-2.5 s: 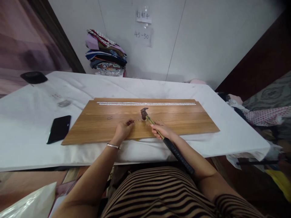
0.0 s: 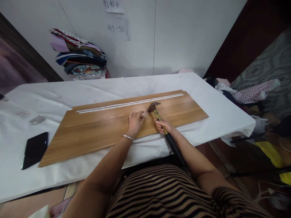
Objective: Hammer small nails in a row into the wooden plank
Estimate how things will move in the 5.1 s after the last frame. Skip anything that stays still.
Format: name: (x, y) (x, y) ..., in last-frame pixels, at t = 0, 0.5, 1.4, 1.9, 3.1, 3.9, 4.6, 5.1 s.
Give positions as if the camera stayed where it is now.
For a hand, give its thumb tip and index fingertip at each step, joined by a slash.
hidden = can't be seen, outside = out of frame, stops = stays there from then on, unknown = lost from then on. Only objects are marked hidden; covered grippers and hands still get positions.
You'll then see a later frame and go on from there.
claw hammer with yellow and black handle: (165, 132) (165, 133) (163, 138) stops
left hand: (144, 118)/(146, 113) (143, 119)/(144, 111) (119, 119)/(120, 119) stops
right hand: (155, 122)/(155, 120) (154, 124)/(154, 121) (149, 129)/(150, 126) stops

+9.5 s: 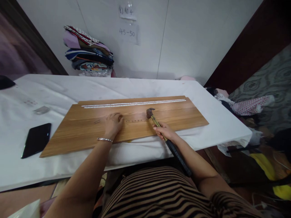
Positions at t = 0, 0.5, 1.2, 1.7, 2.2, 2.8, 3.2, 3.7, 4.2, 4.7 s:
left hand: (122, 118)/(123, 117) (122, 118)/(123, 117) (122, 118)/(123, 117) (122, 118)/(123, 117) (122, 118)/(123, 117) (122, 118)/(123, 117) (123, 122)/(126, 121) (98, 122)/(100, 123) (96, 123)/(98, 124) (98, 126)/(98, 127)

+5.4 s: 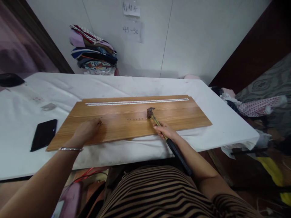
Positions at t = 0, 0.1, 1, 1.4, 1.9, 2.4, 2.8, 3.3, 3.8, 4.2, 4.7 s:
small metal nail: hidden hidden hidden hidden hidden hidden hidden hidden (110, 119) (111, 121) (117, 123)
left hand: (100, 123)/(100, 124) (99, 123)/(100, 124) (108, 125)/(109, 128) (103, 120)/(105, 122) (103, 117)/(103, 120) (105, 117)/(105, 120) (106, 121)/(107, 122) (106, 122)/(107, 123) (107, 121)/(107, 122) (110, 122)/(110, 126) (116, 125)/(117, 125)

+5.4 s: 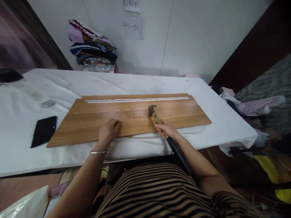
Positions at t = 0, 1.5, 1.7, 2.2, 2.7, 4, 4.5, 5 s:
small metal nail: (122, 122) (122, 121) (123, 121) (125, 122) (128, 123) hidden (117, 117) (117, 117)
left hand: (119, 123)/(120, 124) (120, 122)/(121, 123) (121, 123)/(122, 124) (122, 124)/(124, 124) (125, 125)/(128, 125) (118, 117)/(120, 118) stops

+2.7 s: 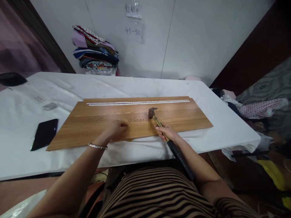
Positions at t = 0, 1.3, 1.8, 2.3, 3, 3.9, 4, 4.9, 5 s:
small metal nail: (128, 125) hidden (118, 120) stops
left hand: (125, 128)/(128, 128) (118, 120)/(120, 120) (117, 120)/(118, 119) stops

